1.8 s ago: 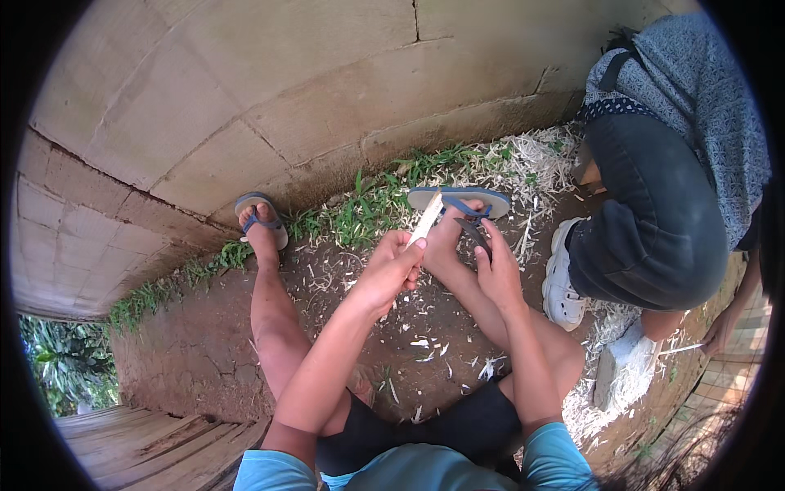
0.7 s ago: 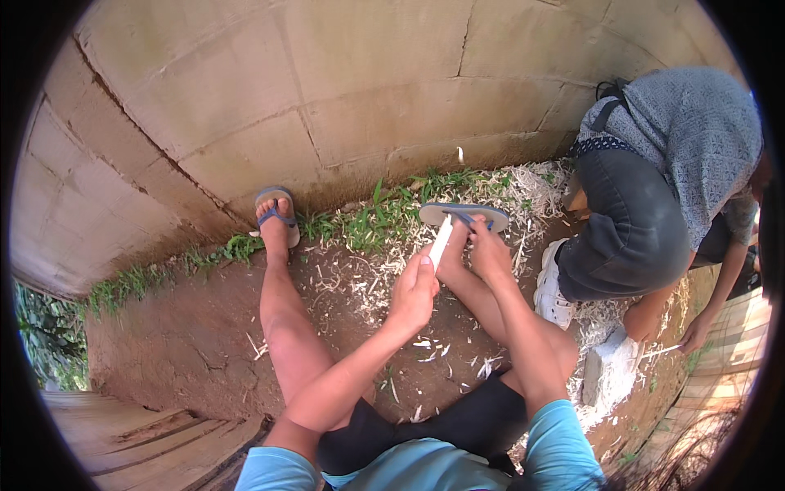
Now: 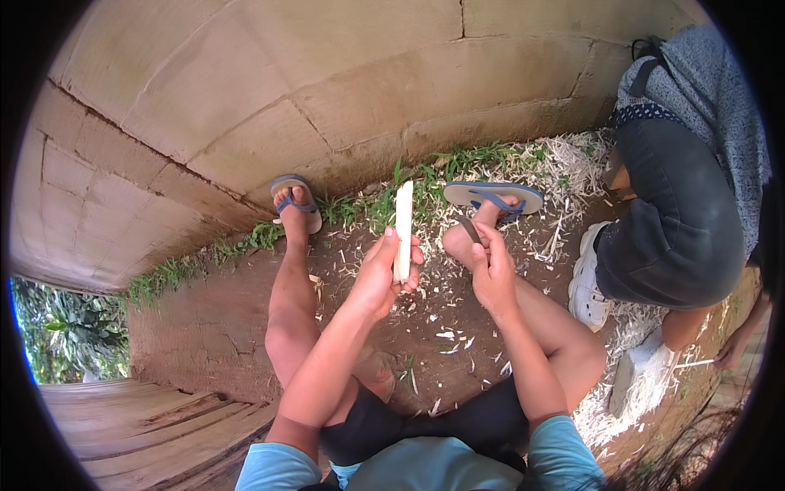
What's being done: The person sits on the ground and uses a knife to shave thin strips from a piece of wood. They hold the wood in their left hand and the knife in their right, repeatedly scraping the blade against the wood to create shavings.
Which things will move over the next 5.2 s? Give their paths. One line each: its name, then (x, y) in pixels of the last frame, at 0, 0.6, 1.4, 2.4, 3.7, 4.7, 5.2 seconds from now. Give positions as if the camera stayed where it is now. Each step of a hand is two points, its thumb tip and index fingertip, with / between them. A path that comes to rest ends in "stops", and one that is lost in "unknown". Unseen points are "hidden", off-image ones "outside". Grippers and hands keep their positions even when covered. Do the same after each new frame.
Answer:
pale wooden stick: (404, 231) (429, 238) (445, 247) (441, 248) (436, 242) (446, 252) (446, 246)
knife with dark curved blade: (472, 234) (446, 250) (472, 253) (500, 242) (465, 272) (475, 265) (465, 266)
left hand: (387, 228)/(415, 243) (418, 240)/(430, 256) (438, 250)/(447, 259) (453, 271)/(449, 262) (447, 264)/(442, 258) (451, 277)/(442, 266) (453, 274)/(452, 260)
right hand: (479, 244)/(477, 226) (465, 269)/(456, 249) (482, 267)/(480, 248) (512, 259)/(505, 234) (479, 288)/(472, 268) (491, 279)/(485, 253) (482, 283)/(475, 261)

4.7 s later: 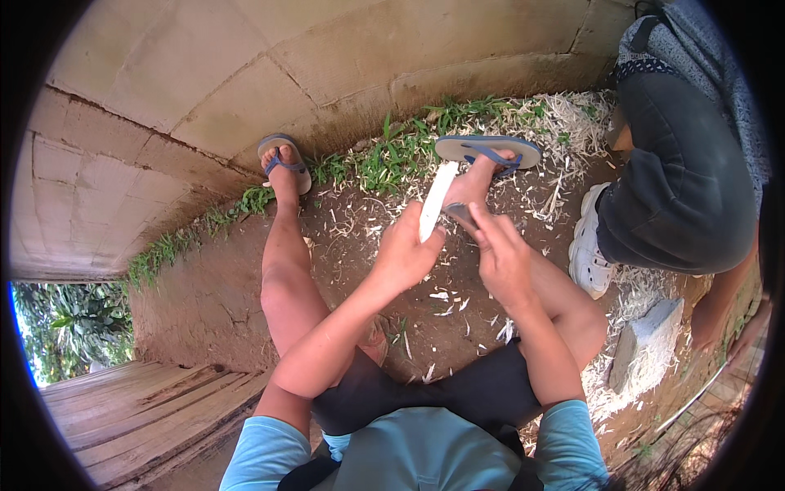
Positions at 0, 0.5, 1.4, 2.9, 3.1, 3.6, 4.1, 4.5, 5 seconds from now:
pale wooden stick: (434, 205) (434, 199) (436, 205) (435, 214) (456, 226) (419, 196) (410, 196) (406, 188) (412, 186)
knife with dark curved blade: (465, 218) (454, 219) (455, 220) (450, 209) (483, 177) (444, 219) (432, 228) stops
left hand: (439, 232)/(430, 220) (442, 228)/(441, 213) (435, 238)/(430, 220) (439, 244)/(440, 223) (455, 261)/(454, 247) (429, 230)/(426, 220) (418, 230)/(415, 216) (415, 218)/(412, 208) (421, 210)/(412, 206)
right hand: (483, 233)/(475, 205) (473, 238)/(464, 213) (479, 239)/(469, 215) (479, 234)/(462, 211) (503, 201)/(496, 179) (467, 240)/(459, 224) (444, 252)/(440, 227) (438, 243)/(434, 218) (444, 240)/(440, 217)

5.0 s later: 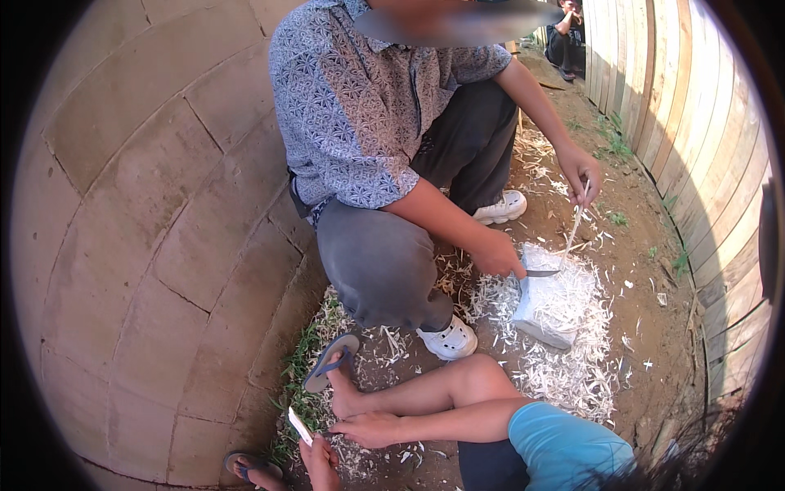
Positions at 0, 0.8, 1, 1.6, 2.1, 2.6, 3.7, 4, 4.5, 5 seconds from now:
pale wooden stick: (302, 428) (308, 423) (311, 424) (312, 427) (321, 425) (318, 424) (326, 431) (327, 429) stops
knife with dark curved blade: (332, 435) (336, 406) (331, 428) (334, 423) (331, 426) (331, 408) (335, 431) stops
left hand: (318, 435)/(314, 436) (321, 427)/(324, 430) (326, 430)/(323, 429) (326, 435)/(322, 437) (334, 435)/(331, 434) (331, 432)/(328, 433) (338, 442)/(332, 442) (338, 436)/(333, 437) (337, 432)/(333, 430) (341, 432)/(337, 428)
right hand: (349, 435)/(334, 428) (359, 414)/(338, 401) (354, 431)/(331, 424) (349, 422)/(329, 417) (350, 424)/(328, 420) (349, 411)/(327, 404) (358, 428)/(343, 425) stops

